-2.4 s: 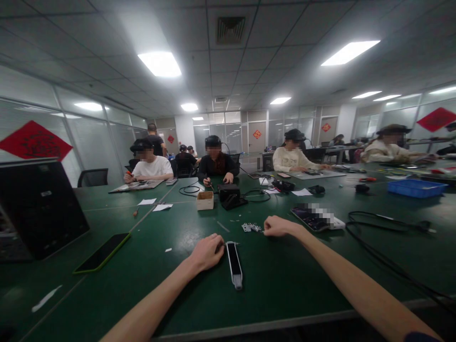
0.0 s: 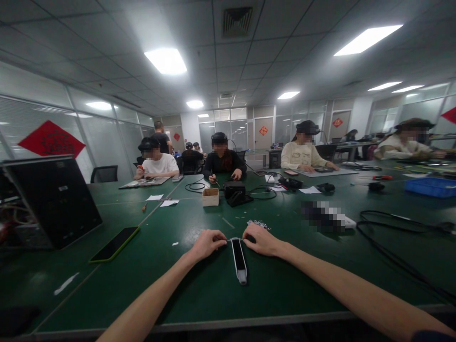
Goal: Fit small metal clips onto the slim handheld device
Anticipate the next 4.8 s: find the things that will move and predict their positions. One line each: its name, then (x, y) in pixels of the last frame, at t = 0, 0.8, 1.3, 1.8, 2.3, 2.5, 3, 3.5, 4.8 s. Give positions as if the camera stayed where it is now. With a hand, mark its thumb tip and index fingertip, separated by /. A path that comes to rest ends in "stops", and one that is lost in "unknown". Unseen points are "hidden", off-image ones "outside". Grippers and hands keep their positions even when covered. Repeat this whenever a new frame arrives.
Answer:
right hand: (245, 240)/(245, 241) (244, 241)/(244, 242) (266, 219)/(266, 220) (273, 229)/(271, 230) (258, 232)/(257, 231) (252, 235)/(250, 234) (247, 235)/(244, 236) (243, 236)/(241, 236) (259, 221)/(260, 223)

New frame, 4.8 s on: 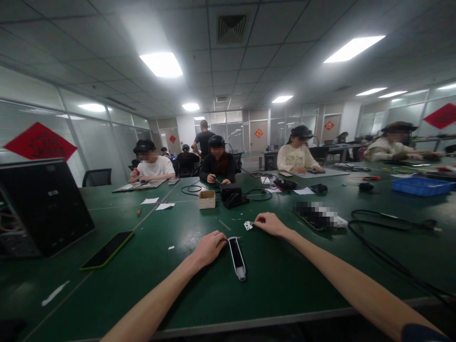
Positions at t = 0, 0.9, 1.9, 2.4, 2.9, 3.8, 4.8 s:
small metal bracket clip: (249, 225) (238, 231) (238, 232) (238, 232) (238, 232) (238, 232) hidden
right hand: (255, 222)/(256, 224) (244, 232)/(245, 233) (262, 225)/(263, 226) (264, 227)/(265, 226) (264, 228)/(266, 228) (264, 228)/(270, 230) (229, 235)/(231, 234)

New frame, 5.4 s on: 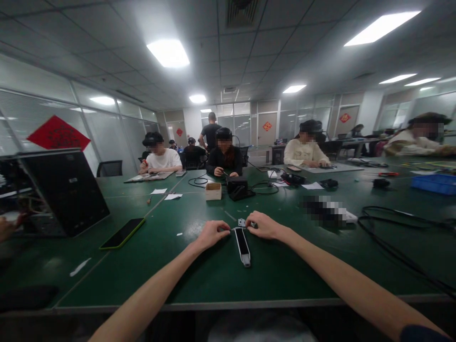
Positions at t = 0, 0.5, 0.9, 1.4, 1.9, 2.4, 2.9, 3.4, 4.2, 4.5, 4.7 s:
left hand: (229, 233)/(231, 232) (232, 232)/(234, 231) (229, 234)/(232, 226) (228, 231)/(230, 231) (228, 231)/(230, 232) (230, 232)/(231, 232) (229, 232)/(231, 232) (229, 232)/(231, 232) (230, 232)/(227, 231) (229, 230)/(222, 235) (233, 230)/(222, 242)
right hand: (250, 228)/(248, 228) (247, 230)/(246, 231) (257, 216)/(257, 216) (264, 214)/(262, 214) (267, 217)/(268, 220) (264, 216)/(260, 214) (248, 228)/(244, 227) (245, 230)/(243, 229) (273, 218)/(270, 218) (270, 222)/(271, 222) (271, 223)/(272, 224)

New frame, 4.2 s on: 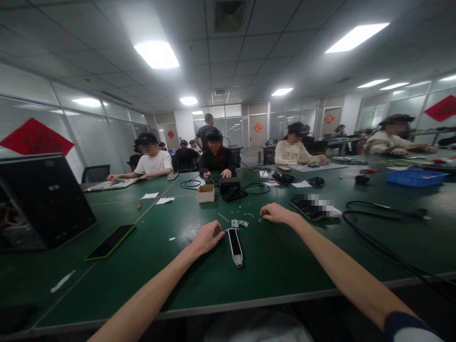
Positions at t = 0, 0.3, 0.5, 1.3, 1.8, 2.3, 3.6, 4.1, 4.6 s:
left hand: (223, 233)/(221, 233) (222, 231)/(216, 237) (226, 231)/(216, 244) (225, 234)/(228, 234) (226, 234)/(230, 234) (226, 237)/(228, 236) (225, 233)/(226, 229) (222, 233)/(223, 234) (222, 233)/(223, 233)
right hand: (265, 217)/(262, 217) (262, 221)/(263, 221) (263, 222)/(264, 223) (233, 235)/(230, 235) (232, 234)/(230, 236) (232, 233)/(233, 230) (240, 228)/(239, 229) (251, 214)/(249, 213) (245, 212)/(243, 213)

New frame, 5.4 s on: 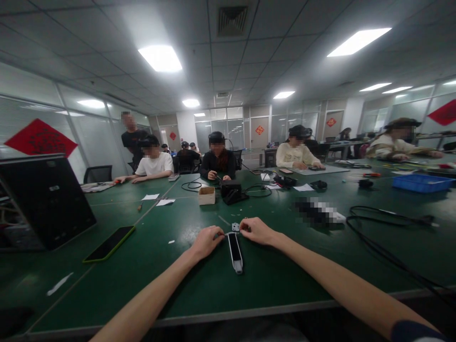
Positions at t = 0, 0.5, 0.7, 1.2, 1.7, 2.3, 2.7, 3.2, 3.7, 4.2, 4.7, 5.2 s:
right hand: (242, 231)/(240, 232) (241, 234)/(241, 234) (242, 234)/(241, 233) (240, 235)/(238, 232) (238, 237)/(237, 233) (239, 235)/(237, 234) (239, 236)/(237, 234) (238, 236)/(237, 235) (239, 236)/(237, 234) (261, 219)/(259, 219) (263, 226)/(264, 226) (256, 229)/(254, 229)

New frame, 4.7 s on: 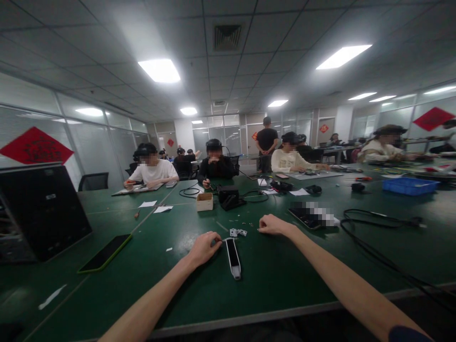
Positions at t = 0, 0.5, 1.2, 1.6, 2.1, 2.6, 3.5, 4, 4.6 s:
left hand: (221, 243)/(221, 244) (220, 243)/(221, 244) (220, 244)/(222, 245) (220, 244)/(222, 244) (220, 244)/(222, 244) (220, 244)/(222, 244) (220, 240)/(213, 248) (221, 238)/(212, 252) (217, 235)/(218, 232)
right hand: (261, 232)/(262, 232) (254, 235)/(252, 235) (241, 238)/(237, 238) (240, 238)/(237, 238) (238, 238)/(235, 238) (236, 239)/(235, 240) (251, 225)/(251, 223) (251, 226)/(253, 225) (217, 233)/(218, 227)

